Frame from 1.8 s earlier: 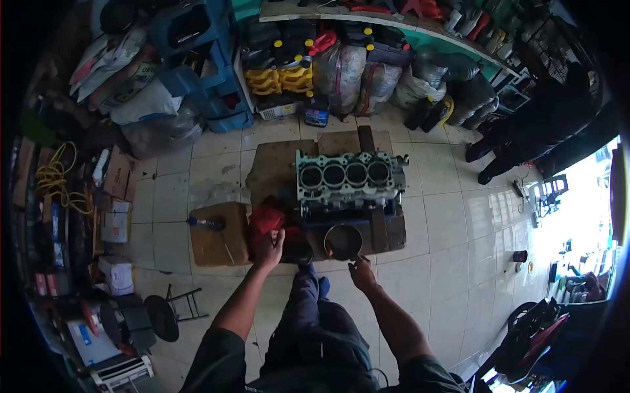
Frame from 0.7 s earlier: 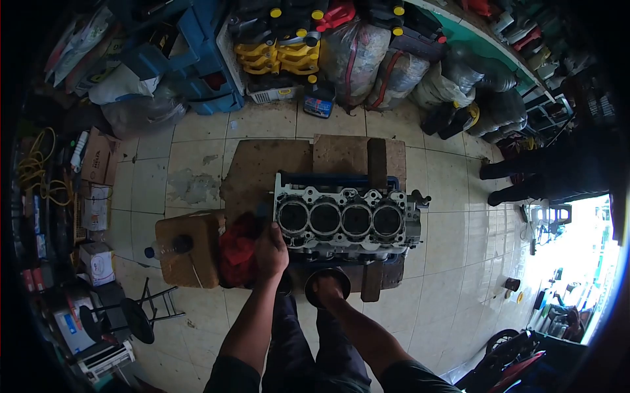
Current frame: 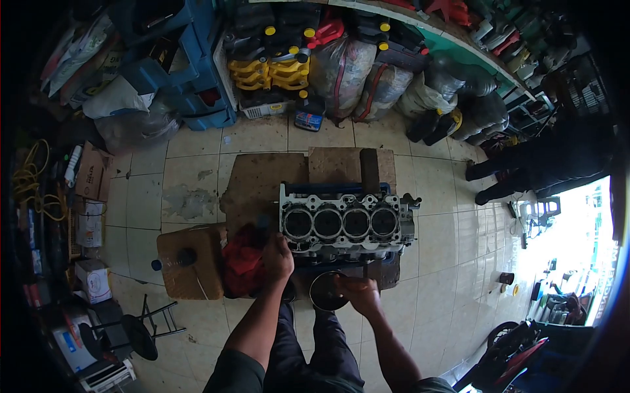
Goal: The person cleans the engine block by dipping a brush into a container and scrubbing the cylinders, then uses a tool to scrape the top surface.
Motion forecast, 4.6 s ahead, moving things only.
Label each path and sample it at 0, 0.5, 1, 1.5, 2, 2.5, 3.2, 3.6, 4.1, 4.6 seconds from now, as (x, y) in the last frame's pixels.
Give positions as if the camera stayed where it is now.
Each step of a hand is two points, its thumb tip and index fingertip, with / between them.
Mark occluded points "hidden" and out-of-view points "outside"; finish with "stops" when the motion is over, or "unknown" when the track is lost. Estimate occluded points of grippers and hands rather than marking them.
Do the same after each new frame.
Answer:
orange-handled brush: (346, 285) (367, 218) (360, 214) (356, 215) (362, 214) (370, 212) (368, 214) (354, 218) (368, 215) (358, 215)
left hand: (280, 235)/(283, 241) (290, 232)/(286, 229) (291, 232)/(286, 229) (291, 232)/(286, 232) (290, 232)/(286, 230) (289, 232)/(283, 230) stops
right hand: (338, 287)/(339, 280) (352, 218)/(356, 208) (355, 215)/(358, 210) (355, 215)/(359, 208) (357, 210)/(360, 205) (363, 213)/(368, 206) (359, 212)/(362, 212) (353, 217)/(357, 207) (360, 216)/(364, 203) (354, 217)/(359, 204)

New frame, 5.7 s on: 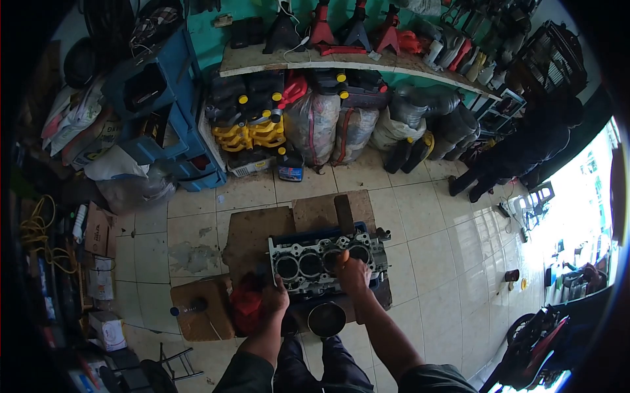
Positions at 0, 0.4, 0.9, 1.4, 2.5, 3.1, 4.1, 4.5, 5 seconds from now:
orange-handled brush: (342, 258) (331, 263) (346, 263) (335, 268) (333, 264) (335, 264) (330, 267) (331, 259) (332, 255)
right hand: (335, 260)/(341, 270) (332, 264)/(336, 265) (340, 262)/(344, 268) (330, 269)/(333, 274) (328, 262)/(333, 267) (334, 260)/(339, 267) (327, 266)/(332, 271) (328, 260)/(329, 249) (329, 252)/(333, 245)

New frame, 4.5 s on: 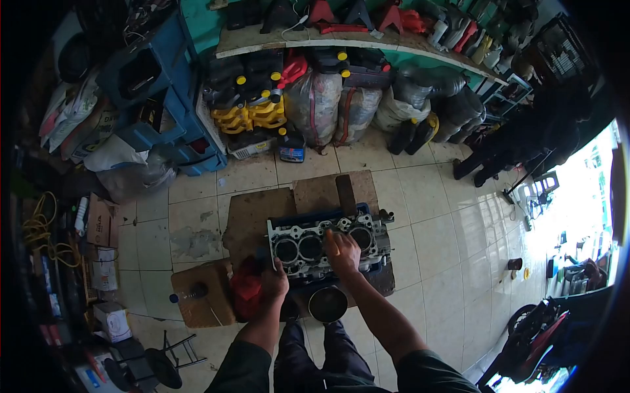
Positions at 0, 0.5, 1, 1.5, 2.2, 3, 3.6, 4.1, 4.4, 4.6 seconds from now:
orange-handled brush: (332, 242) (333, 237) (338, 236) (341, 236) (336, 298) (321, 302) (332, 306) (388, 254) (368, 231) (364, 231)
right hand: (329, 243)/(329, 231) (330, 235)/(334, 227) (333, 237)/(333, 225) (336, 238)/(336, 228) (332, 301)/(333, 292) (320, 301)/(323, 302) (328, 309)/(334, 308) (373, 257)/(376, 250) (360, 237)/(364, 226) (357, 238)/(361, 233)

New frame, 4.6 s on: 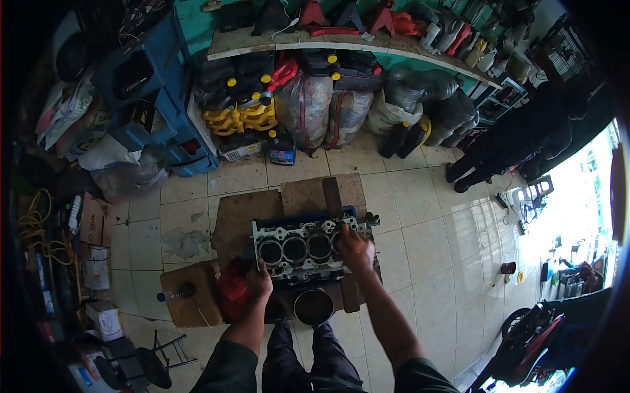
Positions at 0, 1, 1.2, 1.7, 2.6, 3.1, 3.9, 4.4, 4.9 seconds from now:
orange-handled brush: (348, 234) (336, 240) (347, 235) (348, 231) (345, 242) (349, 243) (346, 241) stops
right hand: (340, 240)/(345, 235) (334, 241)/(336, 228) (337, 239)/(340, 226) (340, 235)/(346, 237) (340, 237)/(345, 245) (343, 240)/(352, 248) stops

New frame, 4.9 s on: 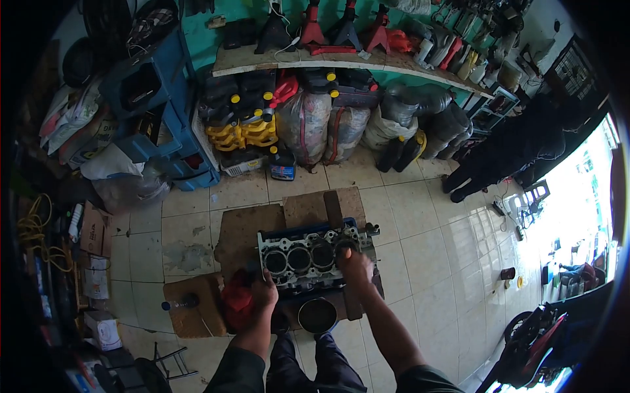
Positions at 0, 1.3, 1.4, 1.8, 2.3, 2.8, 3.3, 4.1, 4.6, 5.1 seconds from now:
orange-handled brush: (345, 253) (352, 241) (341, 243) (350, 240) (349, 243) (352, 240) (352, 240) (355, 249) stops
right hand: (345, 249)/(353, 257) (339, 242)/(342, 240) (341, 244)/(344, 241) (345, 241)/(349, 239) (345, 240)/(348, 236) (344, 241)/(346, 238) (344, 241)/(348, 232) (344, 246)/(347, 253) (347, 250)/(351, 259) (346, 249)/(350, 259)

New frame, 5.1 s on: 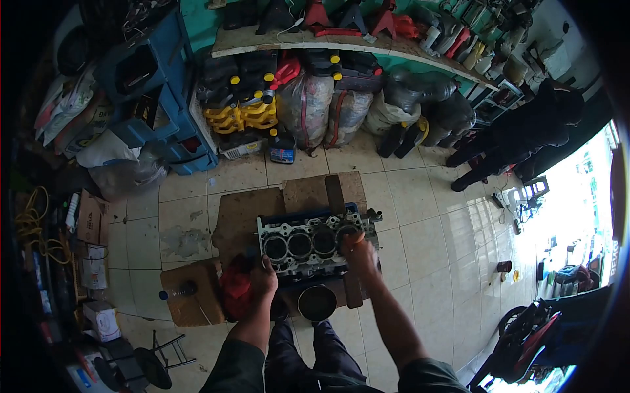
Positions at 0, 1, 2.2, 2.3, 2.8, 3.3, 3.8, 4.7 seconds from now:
orange-handled brush: (354, 239) (354, 255) (313, 301) (312, 306) (326, 297) (305, 237) (296, 238) (304, 234)
right hand: (348, 236)/(353, 246) (344, 255)/(349, 259) (307, 299)/(314, 300) (304, 303)/(313, 305) (315, 300)/(320, 300) (298, 241)/(302, 230) (298, 244)/(297, 229) (293, 243)/(295, 228)

